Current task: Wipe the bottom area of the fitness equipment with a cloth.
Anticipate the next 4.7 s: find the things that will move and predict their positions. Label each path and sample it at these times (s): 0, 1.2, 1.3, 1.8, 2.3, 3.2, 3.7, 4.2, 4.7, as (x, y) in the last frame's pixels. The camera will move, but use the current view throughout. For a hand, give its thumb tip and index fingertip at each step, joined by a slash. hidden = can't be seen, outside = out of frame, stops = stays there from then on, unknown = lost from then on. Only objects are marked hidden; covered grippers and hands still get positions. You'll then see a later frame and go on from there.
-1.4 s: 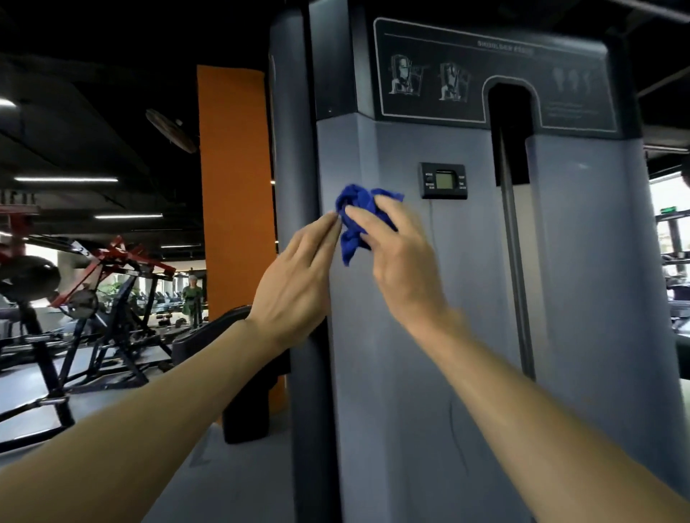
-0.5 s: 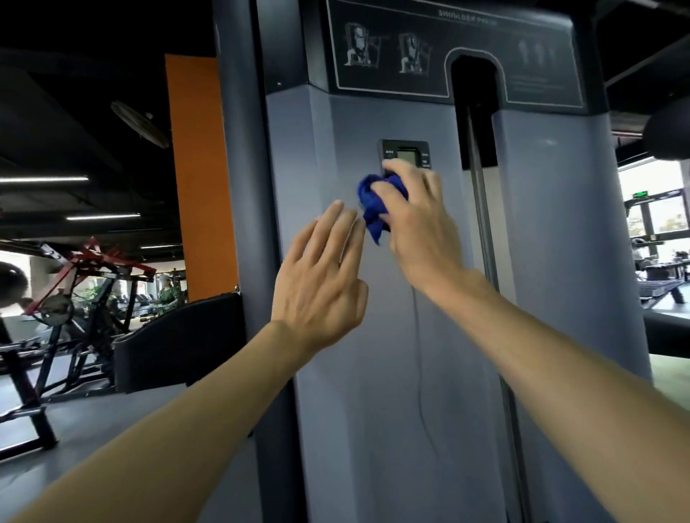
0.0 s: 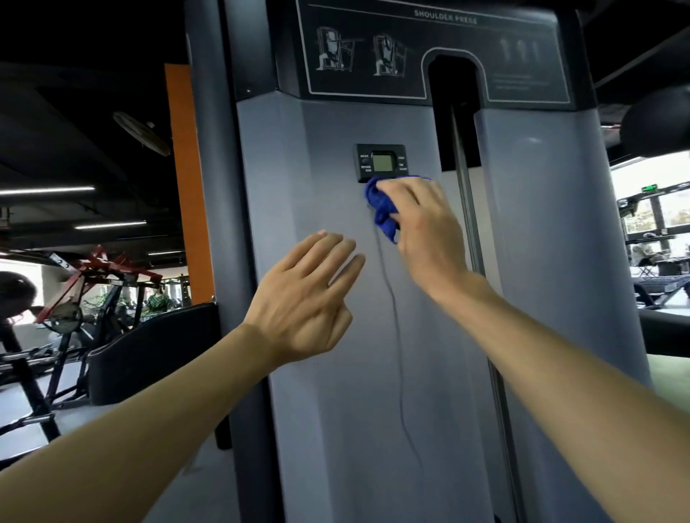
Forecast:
blue cloth: (386, 204) (446, 297) (446, 315) (374, 299) (338, 274) (323, 370) (363, 338) (405, 291) (430, 267)
left hand: (336, 295)/(346, 254) (339, 290)/(350, 261) (339, 290)/(350, 261) (316, 317)/(295, 259) (292, 388)/(282, 268) (274, 353)/(262, 291) (306, 341)/(314, 289) (364, 343)/(366, 294) (366, 350)/(367, 302)
right hand: (395, 220)/(386, 188) (453, 305)/(442, 278) (452, 330)/(441, 301) (382, 314)/(368, 287) (340, 290)/(339, 260) (337, 396)/(312, 353) (371, 369)/(357, 317) (407, 320)/(396, 273) (428, 290)/(420, 247)

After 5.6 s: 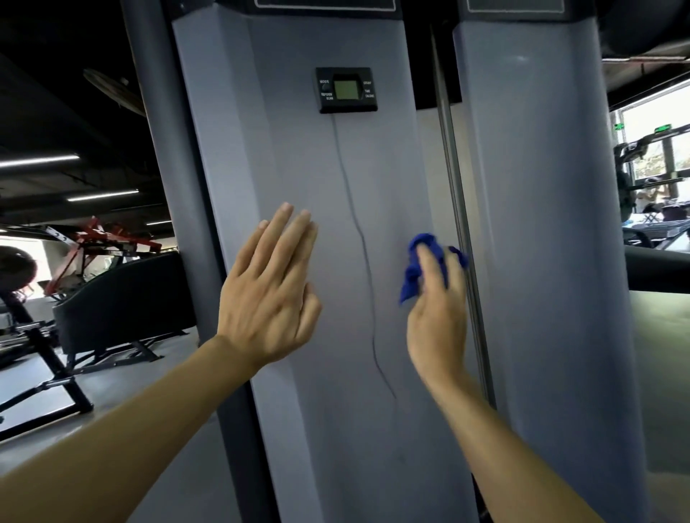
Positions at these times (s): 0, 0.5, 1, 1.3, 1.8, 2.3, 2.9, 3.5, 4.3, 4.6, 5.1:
blue cloth: (429, 264) (410, 201) (269, 267) (285, 375) (293, 396) (302, 363) (345, 279) (389, 330) (419, 276) (419, 393) (425, 379)
left hand: (304, 279)/(306, 219) (289, 289)/(261, 228) (231, 286)/(232, 241) (229, 295)/(234, 252) (231, 300)/(232, 254) (245, 304)/(233, 253) (311, 323)/(300, 269) (332, 353)/(348, 310) stops
right hand: (431, 293)/(424, 250) (407, 231)/(407, 184) (267, 292)/(261, 244) (294, 396)/(268, 359) (297, 412)/(283, 376) (314, 374)/(302, 337) (344, 292)/(335, 257) (386, 346)/(379, 309) (424, 289)/(413, 256) (417, 407)/(409, 372) (417, 396)/(417, 356)

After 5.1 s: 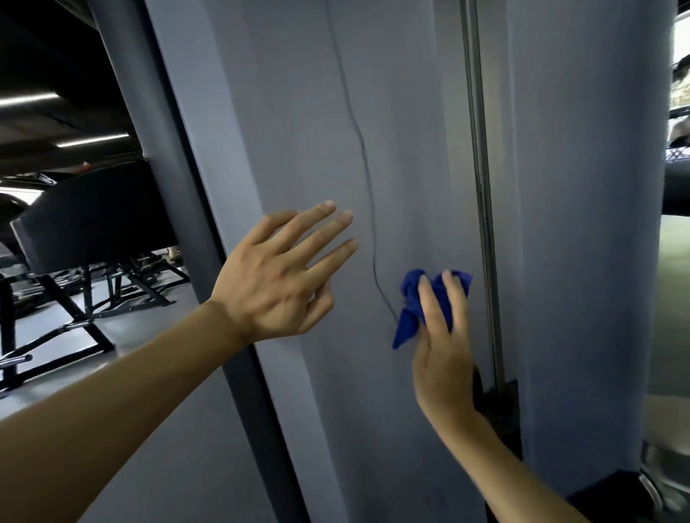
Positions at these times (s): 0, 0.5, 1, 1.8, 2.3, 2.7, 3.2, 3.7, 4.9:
blue cloth: (430, 301) (295, 326) (288, 343) (353, 298) (328, 372) (354, 361) (368, 371) (393, 355) (434, 214)
left hand: (326, 268)/(344, 231) (289, 256)/(303, 212) (283, 268)/(293, 221) (314, 273)/(293, 230) (310, 274)/(293, 231) (304, 283)/(304, 235) (324, 308)/(346, 259) (331, 320)/(352, 267) (336, 322)/(363, 278)
right hand: (421, 318)/(422, 277) (280, 345)/(298, 302) (288, 357)/(299, 321) (356, 314)/(358, 280) (314, 409)/(328, 356) (331, 394)/(343, 348) (350, 393)/(363, 352) (376, 369)/(396, 328) (426, 243)/(429, 201)

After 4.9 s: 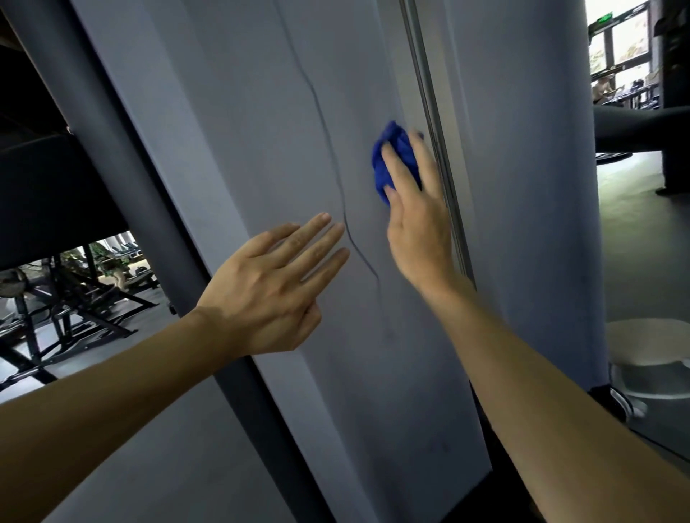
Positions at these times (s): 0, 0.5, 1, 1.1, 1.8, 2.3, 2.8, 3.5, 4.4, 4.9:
blue cloth: (396, 163) (396, 299) (428, 242) (378, 247) (354, 200) (277, 387) (292, 414) (287, 312) (343, 329) (379, 318)
left hand: (317, 283)/(336, 236) (292, 275)/(304, 219) (291, 277)/(301, 221) (291, 277)/(300, 221) (281, 286)/(237, 210) (222, 361)/(214, 306) (262, 420)/(232, 365) (268, 437)/(238, 375) (309, 351)/(324, 302) (332, 345)/(351, 289)
right hand: (392, 194)/(389, 150) (394, 315)/(387, 278) (425, 253)/(430, 222) (369, 272)/(370, 231) (352, 226)/(338, 180) (302, 400)/(264, 395) (329, 413)/(283, 417) (314, 322)/(277, 312) (328, 355)/(335, 322) (363, 344)/(382, 310)

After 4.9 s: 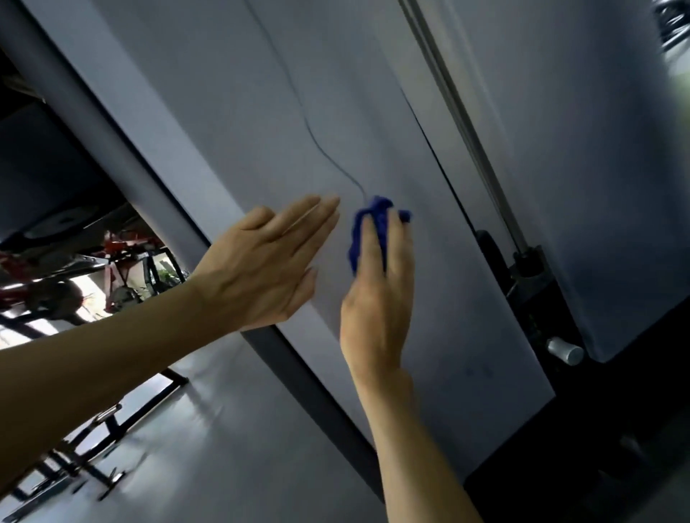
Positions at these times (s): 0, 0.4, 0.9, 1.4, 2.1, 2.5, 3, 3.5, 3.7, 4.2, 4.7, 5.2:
blue cloth: (376, 233) (398, 225) (428, 170) (412, 291) (352, 261) (299, 232) (353, 385) (374, 414) (322, 363) (380, 385) (418, 379) (422, 377)
left hand: (319, 260)/(331, 201) (326, 258)/(343, 199) (328, 259)/(346, 201) (327, 253)/(345, 199) (324, 256)/(333, 198) (264, 266)/(236, 181) (269, 344)/(247, 288) (282, 379)/(274, 326) (287, 390)/(279, 337) (280, 390)/(279, 335) (310, 355)/(319, 303) (363, 332)/(374, 284)
right hand: (365, 264)/(377, 223) (393, 263)/(399, 216) (422, 205)/(423, 151) (419, 315)/(405, 284) (359, 288)/(337, 253) (317, 258)/(280, 224) (390, 390)/(338, 391) (398, 413)/(366, 418) (352, 369)/(319, 375) (389, 395)/(381, 397) (430, 391)/(412, 388) (406, 405)/(410, 364)

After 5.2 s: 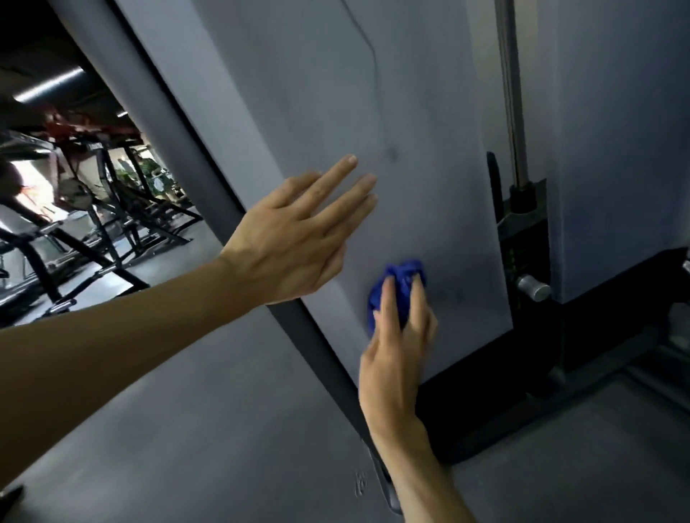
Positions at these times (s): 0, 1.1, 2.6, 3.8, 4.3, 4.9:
blue cloth: (397, 294) (468, 170) (376, 253) (384, 344) (383, 338) (427, 372)
left hand: (347, 237)/(367, 187) (364, 216)/(397, 159) (362, 215)/(392, 160) (330, 298)/(359, 259) (333, 297)/(356, 259) (404, 284)/(441, 247)
right hand: (376, 319)/(388, 280) (449, 222)/(474, 157) (376, 293)/(360, 245) (366, 384)/(385, 333) (376, 374)/(386, 331) (410, 401)/(431, 360)

